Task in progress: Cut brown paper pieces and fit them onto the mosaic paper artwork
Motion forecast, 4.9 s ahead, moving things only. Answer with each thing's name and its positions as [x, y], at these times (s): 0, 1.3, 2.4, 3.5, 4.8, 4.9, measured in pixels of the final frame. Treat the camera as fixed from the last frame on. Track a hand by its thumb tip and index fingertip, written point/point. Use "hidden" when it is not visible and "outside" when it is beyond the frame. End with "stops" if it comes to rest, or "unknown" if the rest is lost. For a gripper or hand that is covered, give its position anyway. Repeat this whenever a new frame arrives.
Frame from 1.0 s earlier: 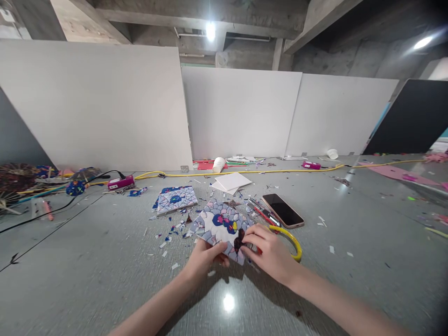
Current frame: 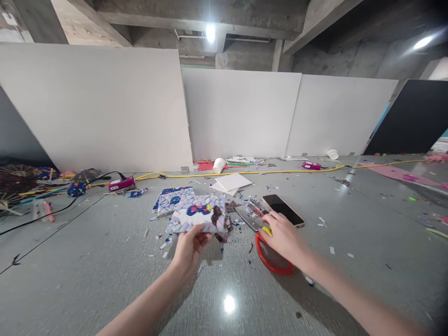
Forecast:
mosaic artwork board with brown patch: [199, 216] hidden [229, 266] stops
red and yellow scissors: [266, 243] [236, 213] stops
red utility knife: [260, 212] hidden [261, 231] [282, 238] [279, 248] [280, 250]
right hand: [262, 230]/[261, 227] [246, 210]/[251, 209] [259, 228]/[261, 235] [255, 242]/[252, 240] [253, 254]/[248, 252] [253, 253]/[248, 251]

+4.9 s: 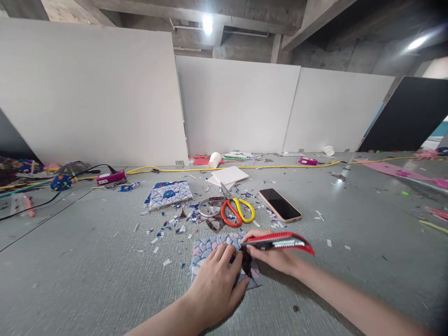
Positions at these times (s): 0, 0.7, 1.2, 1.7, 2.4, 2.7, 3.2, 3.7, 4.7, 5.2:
red utility knife: [279, 242] [279, 237] [284, 253] [284, 259] [285, 243] [286, 235] [280, 236] [280, 230] [271, 242] [272, 242]
left hand: [247, 278]/[248, 260] [247, 279]/[248, 259] [247, 278]/[249, 259] [248, 279]/[248, 260] [248, 280]/[249, 259] [248, 289]/[250, 257] [247, 280]/[247, 250] [246, 278]/[247, 249] [246, 276]/[249, 253] [246, 277]/[250, 253]
right hand: [249, 246]/[243, 245] [251, 245]/[245, 244] [250, 250]/[245, 249] [251, 252]/[246, 251] [253, 248]/[251, 247] [253, 239]/[249, 240] [250, 240]/[244, 239] [251, 236]/[245, 237] [248, 240]/[245, 246] [249, 242]/[246, 247]

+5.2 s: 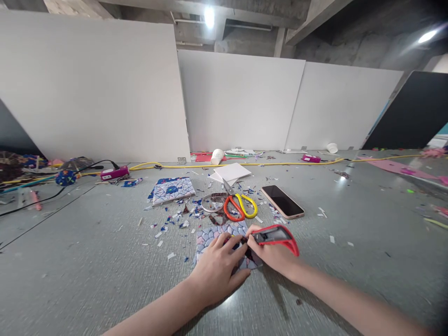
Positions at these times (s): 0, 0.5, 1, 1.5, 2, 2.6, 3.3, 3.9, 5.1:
red utility knife: [275, 237] [273, 231] [273, 238] [272, 236] [275, 232] [286, 228] [279, 241] [282, 226] [282, 227]
left hand: [249, 271]/[252, 248] [250, 271]/[253, 246] [250, 271]/[253, 248] [250, 271]/[253, 248] [249, 271]/[253, 248] [250, 272]/[245, 251] [249, 272]/[243, 257] [249, 272]/[249, 245] [248, 272]/[245, 240]
right hand: [252, 237]/[248, 242] [253, 237]/[249, 240] [252, 237]/[248, 243] [252, 239]/[249, 244] [253, 239]/[249, 244] [253, 232]/[249, 232] [249, 244]/[243, 247] [253, 239]/[248, 242] [251, 239]/[246, 238]

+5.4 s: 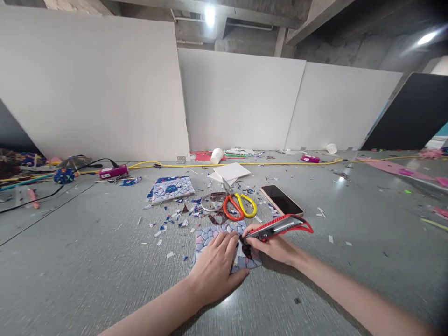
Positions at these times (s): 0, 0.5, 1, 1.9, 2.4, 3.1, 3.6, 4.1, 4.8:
red utility knife: [279, 227] [274, 234] [274, 242] [276, 223] [276, 228] [270, 220] [264, 223] [268, 215] [275, 212]
left hand: [249, 271]/[246, 242] [248, 271]/[245, 241] [249, 272]/[246, 241] [248, 271]/[246, 244] [248, 271]/[245, 242] [247, 271]/[239, 234] [247, 270]/[237, 232] [247, 271]/[240, 233] [247, 270]/[245, 236]
right hand: [249, 238]/[244, 238] [244, 240]/[241, 242] [242, 242]/[239, 243] [245, 232]/[242, 236] [244, 232]/[242, 235] [247, 230]/[242, 234] [243, 233]/[239, 234] [244, 225]/[244, 234] [247, 216]/[246, 223]

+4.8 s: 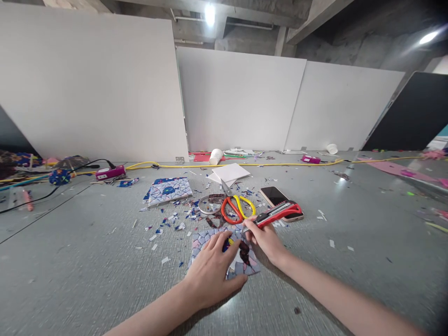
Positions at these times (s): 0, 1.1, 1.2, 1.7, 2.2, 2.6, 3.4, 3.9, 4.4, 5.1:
red utility knife: [274, 216] [270, 227] [271, 227] [278, 219] [279, 221] [273, 224] [270, 229] [271, 228] [269, 224] [265, 225]
left hand: [245, 277]/[244, 241] [244, 278]/[239, 235] [245, 278]/[238, 237] [243, 281]/[242, 245] [240, 280]/[249, 249] stops
right hand: [245, 219]/[245, 227] [241, 235]/[234, 238] [242, 234]/[235, 235] [246, 227]/[241, 229] [246, 226]/[243, 229] [244, 233]/[242, 238] [244, 235]/[242, 241] [246, 237]/[244, 242] [246, 238]/[245, 243] [241, 240]/[245, 248]

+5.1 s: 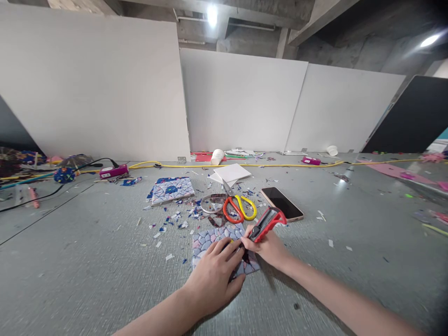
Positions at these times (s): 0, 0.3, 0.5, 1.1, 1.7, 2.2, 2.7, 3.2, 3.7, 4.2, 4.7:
red utility knife: [266, 224] [261, 228] [263, 225] [278, 223] [277, 236] [277, 239] [277, 240] [278, 232] [276, 225] [274, 225] [276, 229]
left hand: [244, 275]/[251, 250] [242, 275]/[248, 252] [242, 274]/[249, 250] [242, 275]/[246, 252] [243, 275]/[245, 255] [242, 275]/[245, 255] [243, 276]/[245, 256] [242, 275]/[245, 255] [243, 274]/[245, 254] [242, 270]/[243, 241] [242, 272]/[243, 246]
right hand: [242, 238]/[246, 245] [241, 239]/[247, 247] [243, 238]/[248, 246] [248, 238]/[246, 240] [245, 246]/[241, 248] [246, 250]/[243, 251] [245, 250]/[242, 253] [246, 246]/[243, 247] [245, 235]/[242, 232] [244, 236]/[241, 237] [244, 239]/[240, 240]

